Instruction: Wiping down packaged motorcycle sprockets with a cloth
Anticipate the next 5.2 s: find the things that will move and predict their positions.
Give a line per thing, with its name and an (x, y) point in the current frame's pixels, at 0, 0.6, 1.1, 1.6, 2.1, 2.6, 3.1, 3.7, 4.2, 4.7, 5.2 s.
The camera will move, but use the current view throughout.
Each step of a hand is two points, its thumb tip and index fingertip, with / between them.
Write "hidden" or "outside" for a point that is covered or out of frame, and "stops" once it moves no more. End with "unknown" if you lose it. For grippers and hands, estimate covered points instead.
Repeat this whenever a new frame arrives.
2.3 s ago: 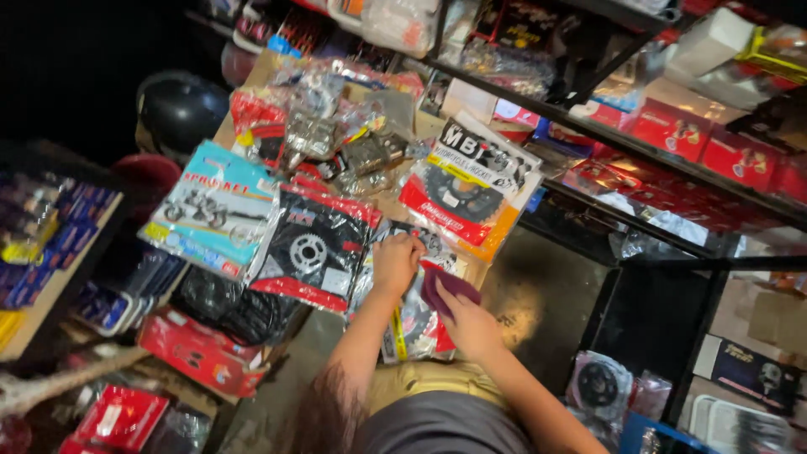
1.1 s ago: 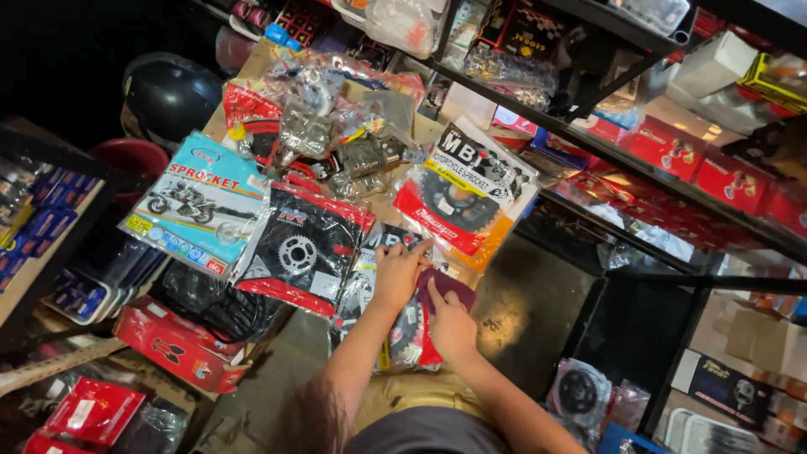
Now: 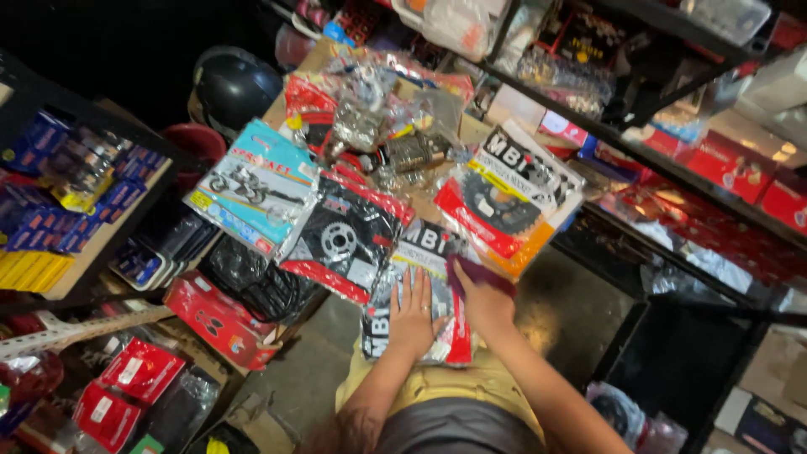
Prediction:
maroon cloth: (477, 277) (474, 304) (508, 314) (523, 318) (509, 335) (473, 310) (492, 369) (488, 355) (471, 340) stops
MBI packet with large silver sprocket: (419, 322) (415, 322) (420, 314) (424, 311) (430, 317) (438, 309) (449, 305) (437, 305) (434, 296) (440, 294) (432, 301)
left hand: (447, 318)/(426, 277) (447, 317)/(425, 276) (379, 338)/(374, 317) (392, 334)/(387, 338) (411, 356)/(397, 352) (387, 299)/(386, 295) (431, 253)/(437, 243) (424, 339)/(420, 298) (436, 319)/(420, 273) (427, 322)/(413, 279) (415, 333)/(405, 301)
right hand: (472, 293)/(455, 264) (473, 329)/(457, 293) (522, 306)/(525, 297) (545, 297)/(543, 292) (517, 310)/(513, 295) (456, 282)/(452, 264) (466, 362)/(474, 328) (457, 352)/(466, 315) (458, 326)/(471, 288) (455, 331)/(469, 291) (475, 309)/(492, 292)

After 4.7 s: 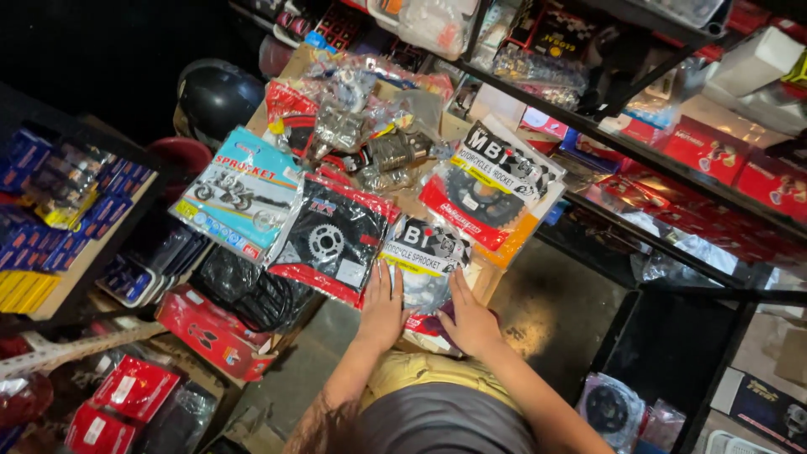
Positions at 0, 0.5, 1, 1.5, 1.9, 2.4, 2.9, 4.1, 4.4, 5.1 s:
maroon cloth: (456, 325) (457, 321) (465, 309) (470, 311) (471, 309) (470, 310) (470, 317) (533, 357) (453, 311) (439, 308)
left hand: (413, 310)/(397, 269) (401, 320)/(389, 289) (370, 312)/(350, 315) (360, 304)/(332, 307) (368, 300)/(360, 296) (361, 301)/(357, 300) (371, 301)/(362, 300) (410, 343)/(402, 340) (455, 348)/(440, 309) (446, 348)/(428, 319)
right hand: (440, 316)/(452, 276) (459, 294)/(475, 277) (463, 272)/(465, 276) (477, 285)/(482, 282) (471, 285)/(480, 281) (474, 285)/(479, 280) (466, 295)/(473, 295) (536, 316)/(517, 302) (490, 362)/(484, 293) (561, 308)/(552, 254)

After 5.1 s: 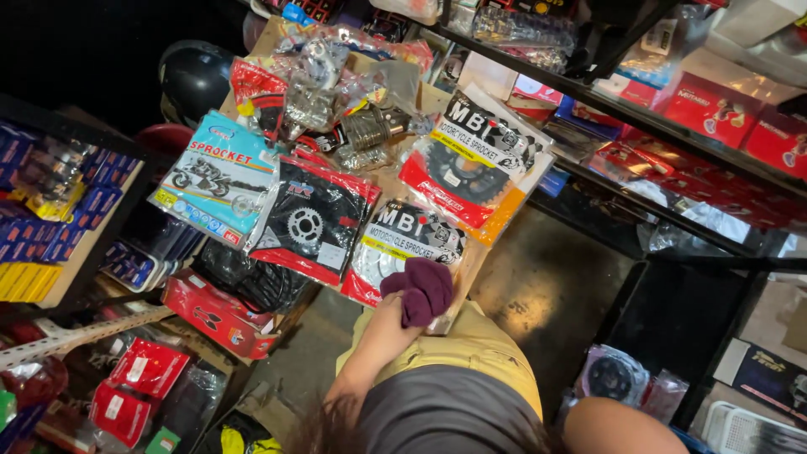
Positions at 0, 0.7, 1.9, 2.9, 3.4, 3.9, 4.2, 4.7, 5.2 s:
maroon cloth: (420, 288) (419, 291) (415, 289) (407, 291) (359, 264) (487, 277) (412, 248) (408, 218) (406, 206)
MBI packet with dark sprocket: (467, 161) (467, 161) (466, 179) (442, 201) (421, 257) (415, 261) (408, 291) (402, 266) (404, 261)
left hand: (427, 327)/(410, 299) (419, 330)/(409, 289) (418, 326)/(413, 307) (403, 317)/(400, 315) (398, 266)/(376, 267) (416, 301)/(422, 283) (401, 311)/(389, 279) (404, 308)/(383, 270) (409, 302)/(389, 266)
right hand: (507, 291)/(501, 233) (482, 209)/(474, 226) (492, 237)/(490, 235) (465, 220)/(456, 220) (437, 297)/(445, 310) (501, 255)/(499, 268) (413, 288)/(417, 255) (384, 232)/(386, 198) (380, 210)/(391, 183)

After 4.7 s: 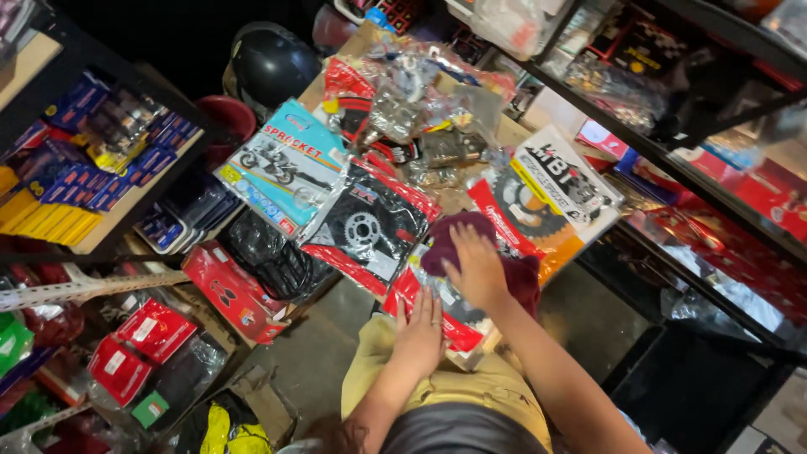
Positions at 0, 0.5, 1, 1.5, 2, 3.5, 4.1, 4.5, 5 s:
maroon cloth: (473, 252) (473, 240) (511, 297) (516, 303) (511, 266) (531, 359) (518, 370) (548, 378) (558, 384)
MBI packet with dark sprocket: (454, 298) (453, 292) (463, 286) (467, 300) (464, 309) (507, 370) (509, 378) (521, 380) (535, 393)
left hand: (447, 339)/(434, 297) (449, 333)/(436, 293) (450, 335)/(433, 283) (469, 233)/(468, 234) (452, 264)/(449, 266) (502, 370)/(480, 376) (505, 391)/(480, 389) (520, 391)/(497, 390) (510, 393)/(496, 390)
right hand: (446, 261)/(456, 228) (447, 239)/(462, 214) (498, 308)/(522, 283) (495, 318)/(515, 290) (463, 268)/(468, 234) (548, 376)/(527, 348) (517, 393)/(520, 363) (531, 396)/(527, 361) (570, 405)/(554, 374)

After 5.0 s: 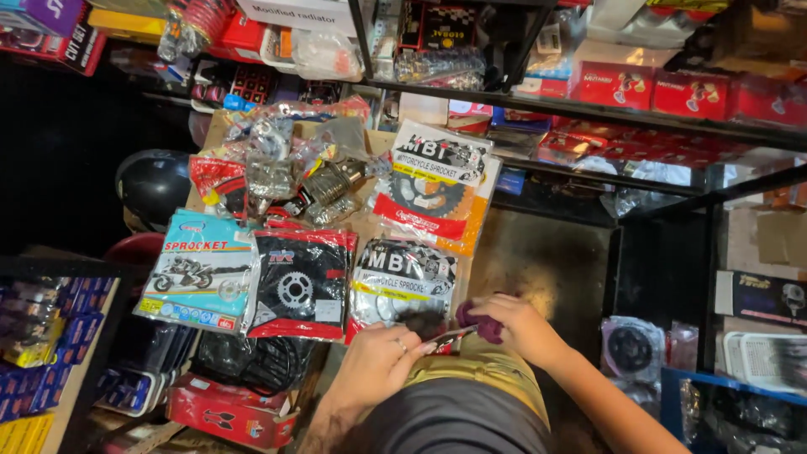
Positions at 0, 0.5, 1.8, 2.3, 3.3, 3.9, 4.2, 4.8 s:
maroon cloth: (482, 322) (453, 328) (452, 328) (519, 288) (517, 284) (455, 319) (482, 300) (460, 309)
MBI packet with dark sprocket: (441, 338) (421, 348) (431, 341) (458, 335) (449, 335) (432, 345) (444, 336) (442, 334)
left hand: (425, 350)/(415, 354) (424, 349)/(411, 352) (447, 356)/(428, 335) (447, 357)/(431, 342) (443, 357)/(429, 332) (439, 359)/(424, 355) (438, 364)/(412, 364) (437, 355)/(429, 326)
right hand: (500, 333)/(473, 315) (431, 352)/(413, 328) (439, 300)/(444, 315) (573, 275)/(524, 262) (570, 235)/(546, 238) (447, 309)/(442, 311) (505, 260)/(508, 269) (488, 302)/(456, 300)

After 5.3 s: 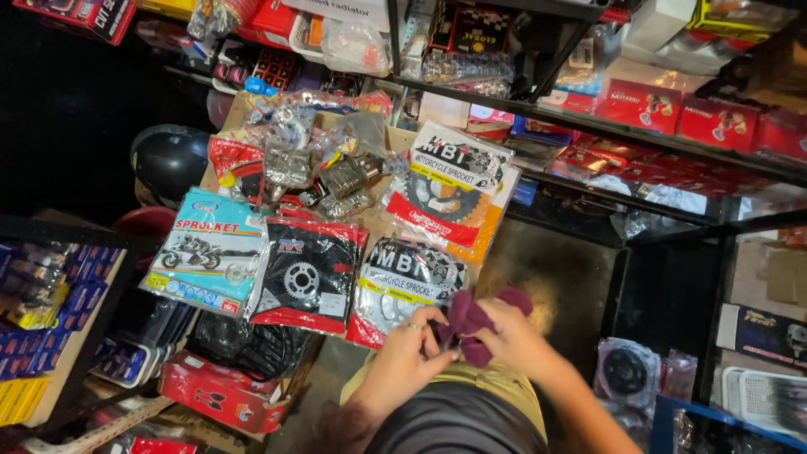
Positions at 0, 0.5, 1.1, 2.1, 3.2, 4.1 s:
maroon cloth: (479, 322) (464, 325) (476, 290) (493, 266) (466, 331) (640, 293)
MBI packet with dark sprocket: (446, 340) (433, 335) (447, 327) (442, 314) (428, 331) (393, 332)
left hand: (453, 357)/(444, 326) (448, 350)/(425, 312) (448, 332)/(443, 307) (418, 325)/(414, 311) (441, 348)/(420, 357) (305, 410)/(290, 434)
right hand: (471, 335)/(471, 325) (455, 347)/(454, 330) (456, 281)/(466, 297) (503, 273)/(494, 276) (449, 347)/(437, 336) (646, 299)/(625, 296)

